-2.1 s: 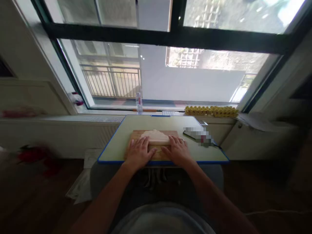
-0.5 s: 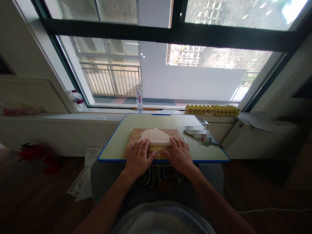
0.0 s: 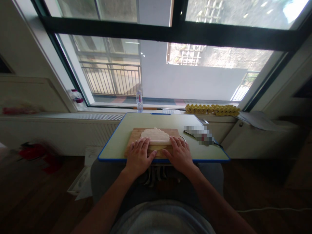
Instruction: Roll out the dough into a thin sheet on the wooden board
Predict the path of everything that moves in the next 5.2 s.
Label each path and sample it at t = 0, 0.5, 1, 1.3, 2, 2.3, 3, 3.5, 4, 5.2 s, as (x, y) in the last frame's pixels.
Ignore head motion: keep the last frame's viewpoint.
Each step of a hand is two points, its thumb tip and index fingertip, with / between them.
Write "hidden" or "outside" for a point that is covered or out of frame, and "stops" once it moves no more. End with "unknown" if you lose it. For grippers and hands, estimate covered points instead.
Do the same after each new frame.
left hand: (155, 151)/(150, 138) (155, 151)/(150, 139) (155, 151)/(151, 139) (154, 150)/(150, 139) (155, 147)/(150, 136) (155, 148)/(150, 136) (156, 145)/(150, 135) (155, 146)/(150, 136) (156, 159)/(150, 144) (157, 142)/(150, 133)
right hand: (164, 149)/(170, 137) (164, 149)/(170, 137) (164, 149)/(170, 137) (164, 149)/(170, 137) (164, 145)/(170, 135) (163, 146)/(170, 135) (163, 143)/(170, 134) (165, 144)/(170, 135) (166, 155)/(171, 141) (163, 139)/(169, 132)

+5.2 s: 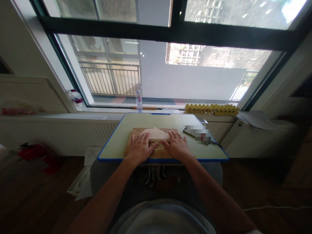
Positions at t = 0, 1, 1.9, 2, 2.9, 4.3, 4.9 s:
wooden rolling pin: (157, 140) (157, 133) (157, 130) (157, 130) (156, 135) (163, 131) (163, 133)
left hand: (156, 142)/(150, 133) (154, 131)/(154, 128) (149, 129)/(154, 125) (149, 128)/(153, 125) (150, 128)/(151, 126) (161, 125)/(160, 123) (161, 128)/(160, 126)
right hand: (162, 139)/(169, 132) (160, 130)/(162, 125) (162, 132)/(160, 126) (162, 132)/(160, 126) (164, 134)/(163, 134) (165, 130)/(170, 125) (165, 135)/(170, 128)

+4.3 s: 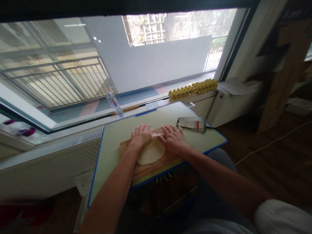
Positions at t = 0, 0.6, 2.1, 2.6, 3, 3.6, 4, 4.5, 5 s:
wooden rolling pin: (156, 135) (157, 137) (153, 132) (158, 137) (153, 132) (151, 130) (156, 135) (163, 147) (151, 152)
left hand: (151, 129)/(148, 125) (152, 132)/(150, 129) (152, 126)/(149, 123) (152, 132)/(150, 130) (151, 127)/(148, 124) (149, 124)/(147, 123) (153, 129)/(149, 127) (158, 155)/(156, 146) (146, 160)/(143, 155)
right hand: (158, 135)/(161, 126) (160, 141)/(162, 129) (154, 127)/(158, 123) (159, 138)/(162, 128) (153, 128)/(158, 124) (152, 126)/(157, 124) (157, 135)/(159, 126) (169, 153)/(166, 141) (161, 146)/(159, 139)

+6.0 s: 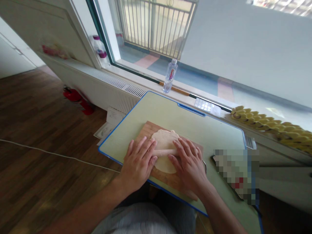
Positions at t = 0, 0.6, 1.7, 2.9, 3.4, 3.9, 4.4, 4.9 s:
wooden rolling pin: (163, 153) (159, 152) (160, 154) (158, 145) (158, 135) (159, 141) (160, 134) (159, 138)
left hand: (155, 156)/(158, 142) (154, 138)/(154, 128) (155, 145)/(157, 135) (153, 129)/(154, 125) (154, 124)/(156, 120) (155, 131)/(156, 126) (156, 120)/(158, 118) (155, 130)/(155, 125)
right hand: (171, 156)/(173, 143) (170, 155)/(169, 150) (169, 153)/(173, 140) (162, 146)/(167, 134) (162, 130)/(166, 123) (163, 140)/(167, 131) (165, 128)/(169, 122) (164, 138)/(170, 129)

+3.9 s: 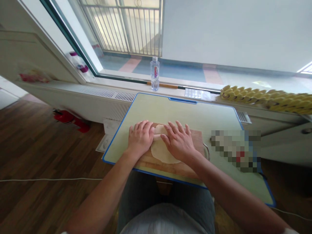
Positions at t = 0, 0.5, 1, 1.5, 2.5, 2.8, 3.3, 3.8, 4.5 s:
wooden rolling pin: (159, 137) (158, 130) (158, 135) (158, 129) (161, 138) (164, 134) (166, 133) (160, 135) (159, 137)
left hand: (153, 129)/(153, 124) (151, 118)/(152, 116) (152, 127)/(151, 124) (151, 119)/(152, 116) (152, 133)/(153, 125) (157, 124)/(159, 118) (169, 115)/(168, 111) (156, 121)/(158, 116) (154, 125)/(156, 120)
right hand: (162, 135)/(164, 126) (161, 123)/(164, 117) (163, 132)/(166, 123) (161, 121)/(164, 116) (162, 147)/(167, 132) (167, 142)/(170, 129) (167, 142)/(172, 131) (161, 147)/(165, 133) (160, 148)/(166, 133)

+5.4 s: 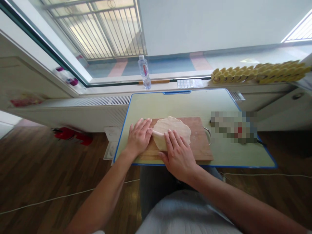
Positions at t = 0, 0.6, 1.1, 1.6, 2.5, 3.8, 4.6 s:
wooden rolling pin: (159, 135) (166, 132) (171, 125) (171, 135) (174, 150) (180, 137) (178, 133)
left hand: (151, 130)/(152, 121) (159, 124)/(158, 117) (167, 111)/(163, 107) (166, 124)/(164, 115) (165, 151)/(162, 137) (175, 138)/(172, 128) (174, 133)/(170, 123)
right hand: (160, 153)/(165, 134) (173, 137)/(171, 133) (180, 121)/(181, 115) (179, 135)/(182, 123) (180, 168)/(184, 147) (188, 132)/(189, 121) (183, 127)/(184, 117)

